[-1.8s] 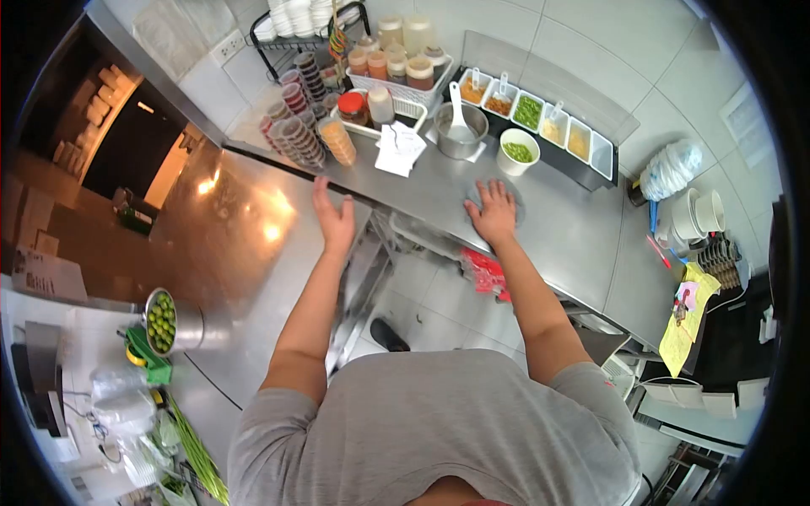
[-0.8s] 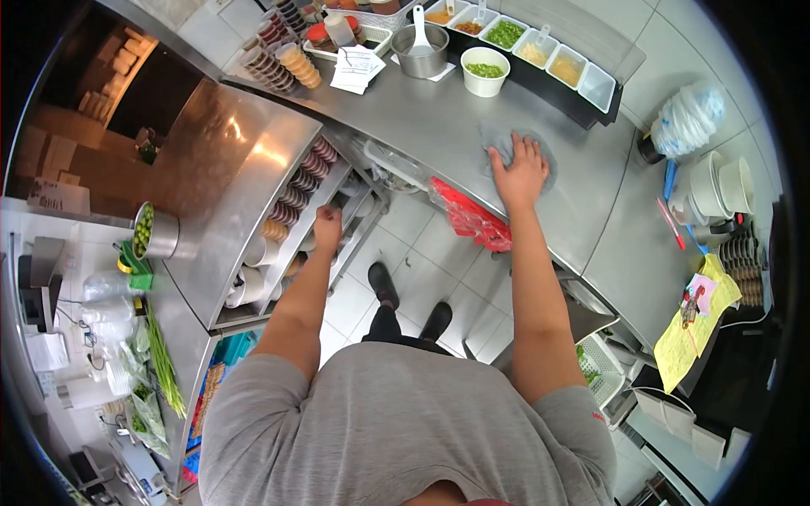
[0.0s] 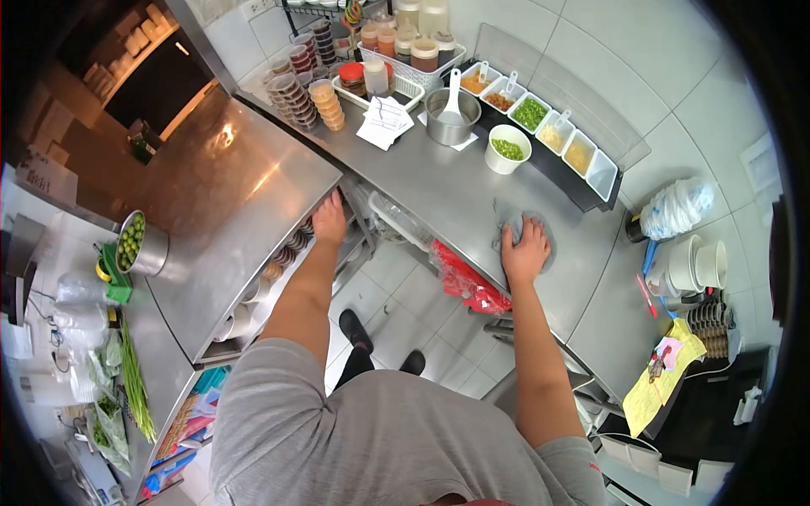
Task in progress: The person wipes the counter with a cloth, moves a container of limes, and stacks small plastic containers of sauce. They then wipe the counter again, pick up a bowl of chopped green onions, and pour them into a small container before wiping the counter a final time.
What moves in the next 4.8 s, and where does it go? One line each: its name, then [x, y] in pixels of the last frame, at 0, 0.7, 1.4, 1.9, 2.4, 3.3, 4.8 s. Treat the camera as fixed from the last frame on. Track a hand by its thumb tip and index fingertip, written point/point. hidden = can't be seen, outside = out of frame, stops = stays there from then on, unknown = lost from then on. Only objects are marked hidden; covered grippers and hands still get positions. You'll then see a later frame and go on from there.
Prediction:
stack of red sauce cups: hidden hidden hidden hidden hidden [342, 221] [260, 158]
left hand: [337, 208]/[330, 187] [339, 212]/[329, 206] [325, 198]/[328, 192] [328, 197]/[332, 191] [328, 193]/[331, 188] [346, 233]/[348, 232] [245, 179]/[241, 181]

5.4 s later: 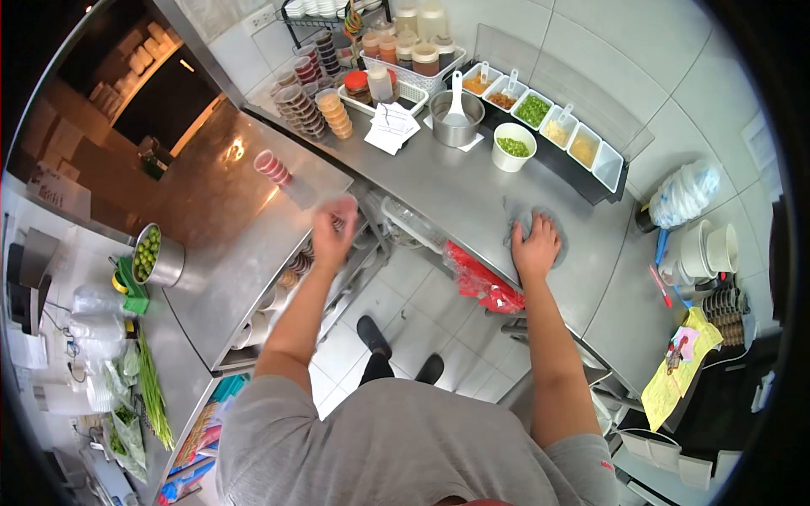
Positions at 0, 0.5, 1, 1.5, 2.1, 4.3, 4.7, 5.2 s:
left hand: [352, 215]/[339, 206] [353, 209]/[349, 205] [354, 216]/[352, 208] [354, 208]/[350, 203] [340, 216]/[319, 223] [329, 216]/[329, 211] [335, 220]/[336, 216] [344, 231]/[340, 228]

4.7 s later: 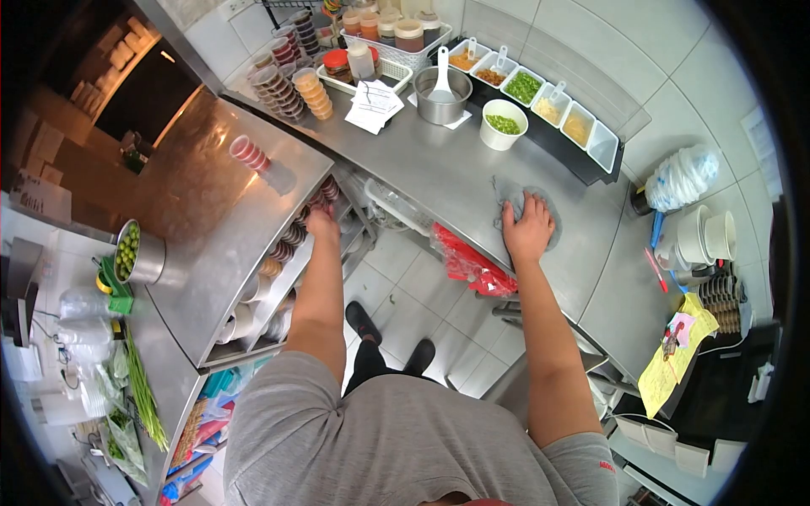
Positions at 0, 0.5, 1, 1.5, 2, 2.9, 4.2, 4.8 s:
left hand: [317, 205]/[318, 200] [326, 215]/[322, 213] [327, 214]/[325, 212] [324, 212]/[323, 210] [316, 205]/[315, 205] [321, 189]/[298, 194] [313, 195]/[305, 184] [319, 198]/[309, 190]

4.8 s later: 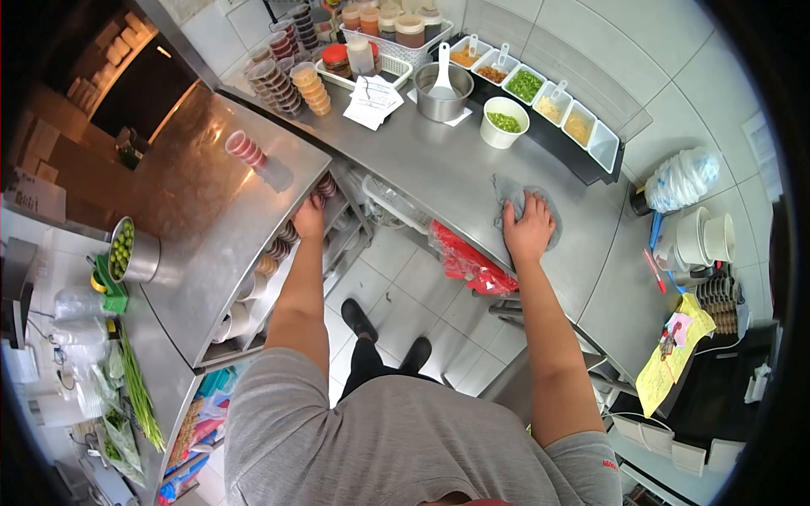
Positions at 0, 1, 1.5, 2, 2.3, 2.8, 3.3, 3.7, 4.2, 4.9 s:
gray wiping cloth: [526, 211] [526, 211] [524, 209] [524, 209] [524, 209] [524, 210] [522, 208] [516, 203] [512, 197] [486, 168]
stack of red sauce cups: hidden hidden hidden hidden hidden [337, 211] [217, 201] [203, 156] [217, 145] [249, 39]
left hand: [316, 195]/[306, 187] [328, 185]/[319, 180] [319, 196]/[310, 189] [321, 197]/[329, 177] [331, 202]/[330, 180] [353, 233]/[349, 208] [237, 210]/[230, 189] [222, 173]/[212, 151] [229, 154]/[207, 147] [258, 42]/[250, 44]
right hand: [511, 205]/[530, 192] [511, 204]/[530, 192] [510, 204]/[529, 191] [510, 204]/[530, 191] [510, 204]/[529, 192] [510, 204]/[530, 191] [510, 206]/[529, 192] [509, 204]/[525, 188] [498, 205]/[519, 185] [471, 180]/[476, 166]

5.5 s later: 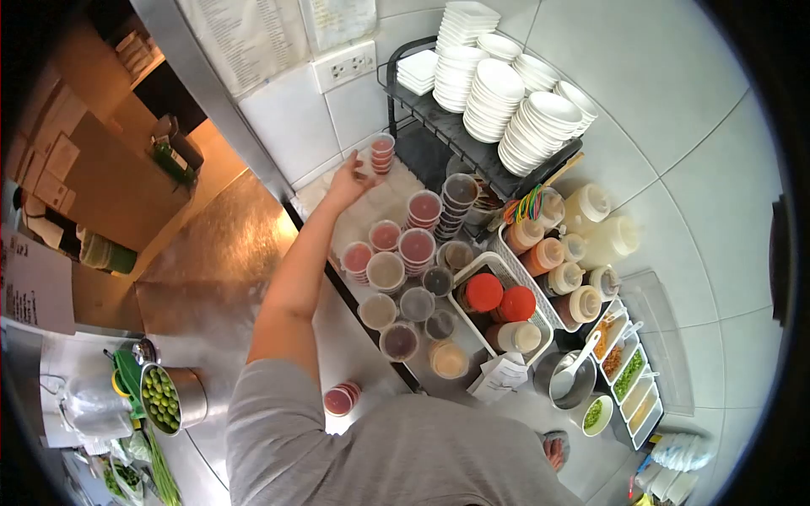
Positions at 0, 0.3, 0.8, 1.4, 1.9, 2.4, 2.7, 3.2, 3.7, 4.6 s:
stack of red sauce cups: [340, 398] [340, 398] [328, 381] [340, 152] [361, 139] stops
stack of red sauce cups: [358, 262] [358, 262] [358, 262] [358, 262] [358, 262] [358, 262] [358, 262] [358, 262] [358, 262] [332, 189]
left hand: [375, 180]/[358, 153] [288, 350]/[291, 319] [339, 394]/[332, 372] [352, 169]/[343, 157] [367, 158]/[357, 146] [367, 157]/[356, 142] [366, 159]/[356, 148] [379, 173]/[370, 163] [348, 194]/[357, 171] [346, 214]/[333, 194]

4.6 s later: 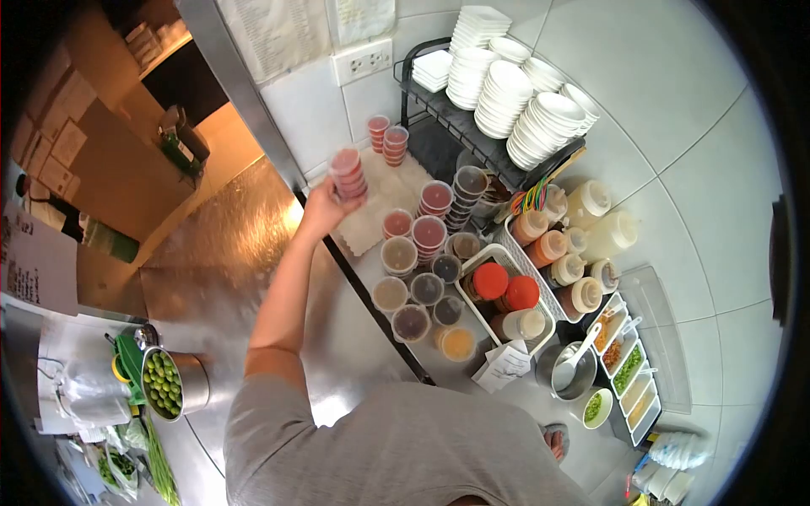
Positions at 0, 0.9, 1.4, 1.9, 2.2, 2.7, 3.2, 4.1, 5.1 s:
stack of red sauce cups: [348, 176] [378, 100] stops
stack of red sauce cups: [397, 224] [397, 224] [397, 224] [397, 224] [397, 224] [382, 153] [390, 111] stops
left hand: [360, 201]/[347, 182] [391, 121]/[371, 119] [390, 123]/[364, 116] [375, 172]/[381, 158] [391, 256]/[400, 223] [390, 181]/[380, 155] [403, 134]/[379, 120] [404, 153]/[382, 137] [407, 224]/[412, 203]

